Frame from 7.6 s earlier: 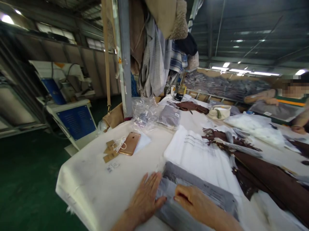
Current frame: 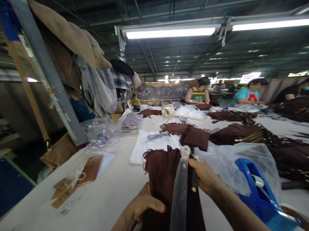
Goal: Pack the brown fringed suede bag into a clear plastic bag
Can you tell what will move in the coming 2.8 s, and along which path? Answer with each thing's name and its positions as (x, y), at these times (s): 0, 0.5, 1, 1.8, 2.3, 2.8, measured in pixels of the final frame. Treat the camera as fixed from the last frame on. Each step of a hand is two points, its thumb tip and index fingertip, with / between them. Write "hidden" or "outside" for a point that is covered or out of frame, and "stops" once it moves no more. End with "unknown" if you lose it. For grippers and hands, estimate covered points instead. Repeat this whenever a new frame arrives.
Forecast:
brown fringed suede bag: (170, 189) (170, 198) (174, 173) (169, 179) (161, 154) (160, 194)
left hand: (166, 211)/(172, 183) (162, 197)/(169, 197) unknown

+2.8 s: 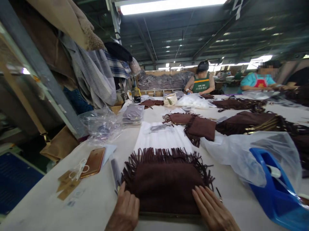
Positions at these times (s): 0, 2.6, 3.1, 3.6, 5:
brown fringed suede bag: (167, 186) (164, 187) (167, 185) (160, 193) (165, 190)
left hand: (137, 203)/(137, 200) (207, 200)/(201, 180) (221, 189)/(214, 174) (186, 181)/(186, 169) (119, 177)/(121, 174)

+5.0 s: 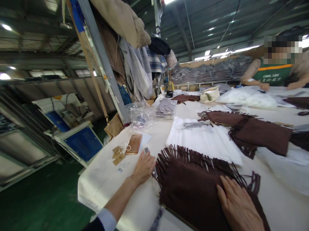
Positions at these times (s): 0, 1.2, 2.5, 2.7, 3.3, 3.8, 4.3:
brown fringed suede bag: (200, 191) (199, 192) (201, 195) (199, 193) (205, 197) (215, 202) (207, 191)
left hand: (154, 162)/(155, 160) (155, 191)/(153, 195) (159, 175)/(174, 181) (157, 164)/(170, 161) (214, 203)/(194, 170) (194, 170)/(196, 164) (175, 155)/(173, 163)
right hand: (231, 196)/(218, 186) (226, 196)/(217, 186) (228, 199)/(217, 188) (225, 198)/(216, 187) (228, 198)/(217, 187) (253, 195)/(247, 179) (259, 185)/(256, 192)

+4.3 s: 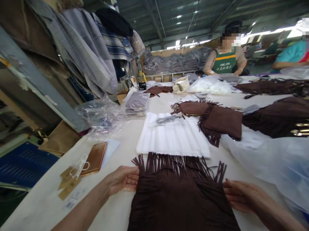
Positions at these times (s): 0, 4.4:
brown fringed suede bag: (180, 202) outside
left hand: (142, 168)/(142, 177) outside/(255, 217)

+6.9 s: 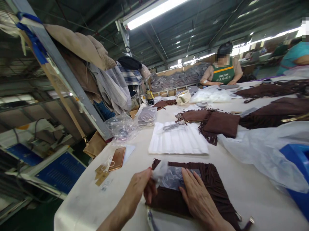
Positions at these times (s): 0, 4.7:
left hand: (151, 169)/(158, 188) (160, 203)/(162, 200)

